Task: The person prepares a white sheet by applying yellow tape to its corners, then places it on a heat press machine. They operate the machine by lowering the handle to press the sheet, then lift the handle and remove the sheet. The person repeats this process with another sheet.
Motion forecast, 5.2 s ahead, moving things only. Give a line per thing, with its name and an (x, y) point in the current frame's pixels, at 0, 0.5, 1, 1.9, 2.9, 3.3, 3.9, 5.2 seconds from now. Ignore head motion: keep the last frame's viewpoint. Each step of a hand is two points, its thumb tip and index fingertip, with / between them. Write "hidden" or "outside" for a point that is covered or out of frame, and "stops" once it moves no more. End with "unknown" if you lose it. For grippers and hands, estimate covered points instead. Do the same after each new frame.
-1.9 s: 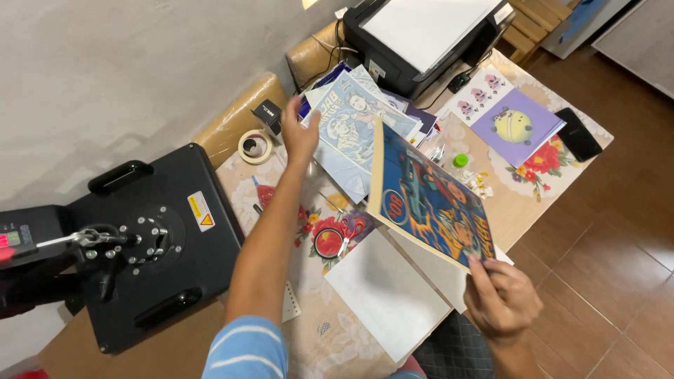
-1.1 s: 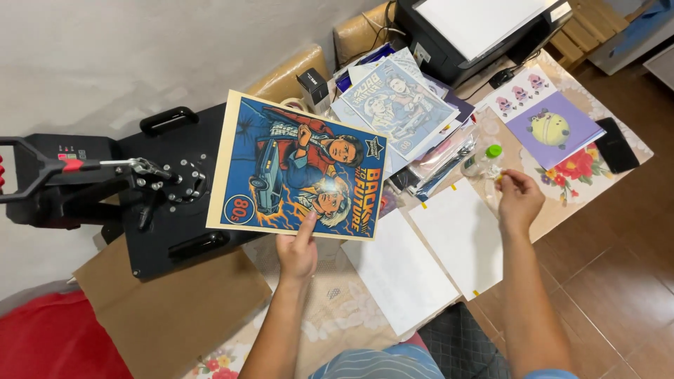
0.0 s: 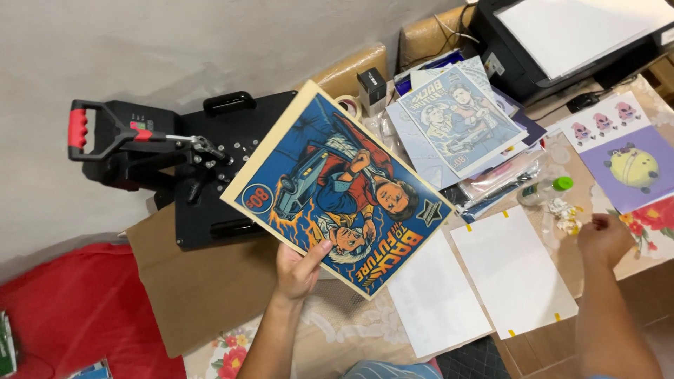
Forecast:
colorful Back to the Future poster plate: (339, 189) (328, 302) (154, 292) outside outside stops
black heat press with red-grip handle: (226, 166) (226, 166) (226, 166) (226, 166) (226, 166) (226, 166) (226, 166) (240, 162)
left hand: (329, 242)/(320, 213) (272, 295)/(292, 281) outside outside outside (166, 346)/(159, 338) (255, 267)/(254, 262) (252, 196)/(250, 205)
right hand: (597, 227)/(593, 218) (417, 237)/(409, 203) (220, 345)/(220, 321) outside/(174, 378) outside (267, 342)/(271, 345) (382, 344)/(375, 349) (462, 314)/(496, 320)

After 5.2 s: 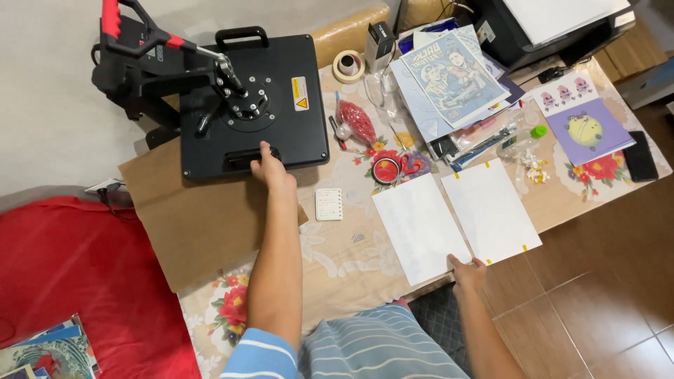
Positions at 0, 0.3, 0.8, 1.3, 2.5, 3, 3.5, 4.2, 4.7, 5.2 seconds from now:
black heat press with red-grip handle: (251, 105) (252, 104) (254, 130) (239, 163) (212, 184) (199, 191) stops
plain white sheet: (421, 228) (421, 228) (421, 228) (421, 228) (424, 227) (421, 227) (407, 238) (396, 246) (359, 249) (307, 222)
left hand: (265, 139)/(258, 151) (257, 146)/(252, 157) (248, 176)/(233, 182) (199, 213)/(190, 212) (146, 221)/(138, 211) (193, 239)/(164, 227) (379, 248)/(372, 235) (360, 256)/(362, 240) (319, 255)/(311, 252) (266, 254)/(264, 249)
right hand: (450, 254)/(476, 260) (449, 255)/(473, 260) (454, 252)/(474, 257) (461, 259)/(474, 259) (450, 261)/(464, 261) (449, 252)/(456, 249) (439, 263)/(448, 250) (430, 277)/(438, 259) (391, 258)/(397, 244) (346, 214)/(350, 204)

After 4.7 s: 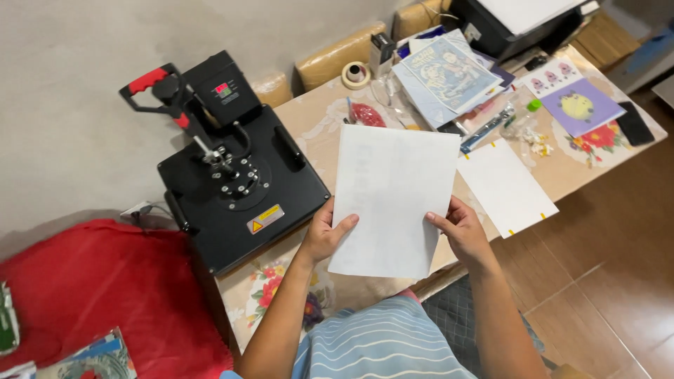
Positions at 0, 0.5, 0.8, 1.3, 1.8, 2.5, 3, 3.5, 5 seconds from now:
plain white sheet: (394, 202) (343, 186) (331, 174) (329, 155) (329, 145) (335, 147) (342, 165) (356, 174) (369, 162)
left hand: (359, 211)/(352, 209) (313, 213)/(310, 211) (294, 198)/(290, 190) (292, 173)/(286, 161) (291, 162)/(287, 149) (296, 180)/(293, 169) (290, 156)/(289, 155) (300, 146)/(300, 150) (315, 158)/(317, 145)
right hand: (423, 210)/(426, 198) (379, 173)/(382, 164) (379, 169)/(377, 155) (385, 171)/(385, 155) (385, 166)/(387, 152) (392, 186)/(396, 164) (396, 199)/(397, 178) (409, 197)/(407, 181) (424, 163)/(426, 164)

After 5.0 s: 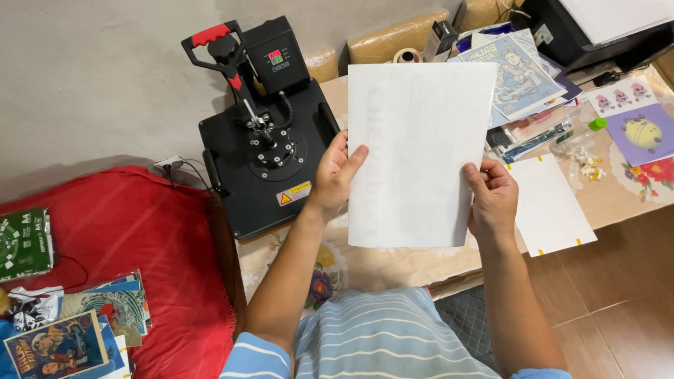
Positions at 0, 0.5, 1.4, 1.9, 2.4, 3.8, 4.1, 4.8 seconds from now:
plain white sheet: (416, 155) (409, 159) (410, 177) (412, 185) (411, 184) (431, 214) stops
left hand: (364, 142)/(367, 129) (360, 161)/(359, 138) (360, 181)/(359, 161) (366, 185)/(364, 166) (366, 175)/(366, 166) (309, 190)/(294, 203) (313, 193)/(298, 205) (304, 195)/(302, 205)
right hand: (469, 166)/(471, 167) (465, 171)/(465, 170) (467, 188)/(464, 183) (463, 186)/(463, 179) (457, 178)/(458, 175) (319, 120)/(320, 135) stops

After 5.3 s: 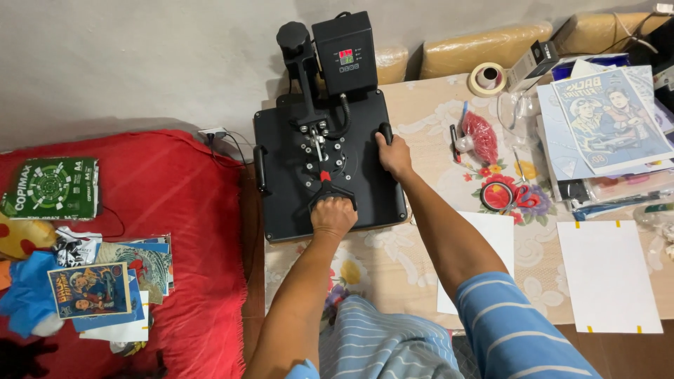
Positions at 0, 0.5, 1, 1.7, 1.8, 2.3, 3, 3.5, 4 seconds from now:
left hand: (352, 203)/(345, 209) (358, 199)/(346, 207) (356, 199)/(347, 204) (361, 194)/(351, 200) (362, 193)/(351, 200) (361, 192)/(352, 200) stops

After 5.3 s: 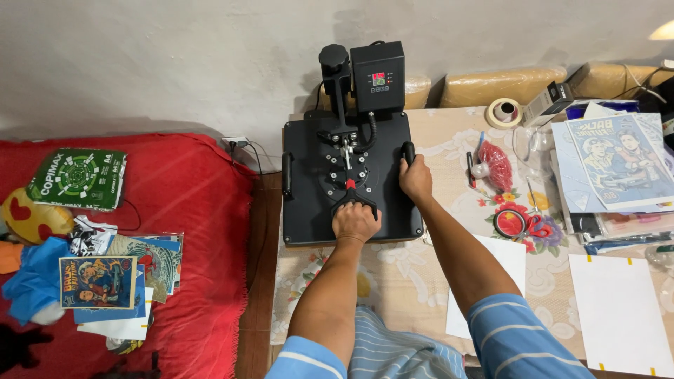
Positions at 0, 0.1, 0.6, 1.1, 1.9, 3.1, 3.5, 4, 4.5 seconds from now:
white sheet with yellow tape tabs: (618, 313) (618, 313) (618, 313) (618, 313) (618, 313) (618, 313) (632, 312) outside (616, 263)
right hand: (403, 159)/(412, 164) (404, 159)/(412, 164) (404, 158)/(412, 164) (404, 159)/(412, 165) (404, 159)/(411, 164) (593, 327)/(604, 341) (604, 343)/(611, 366) (673, 364)/outside (562, 321)/(589, 308)

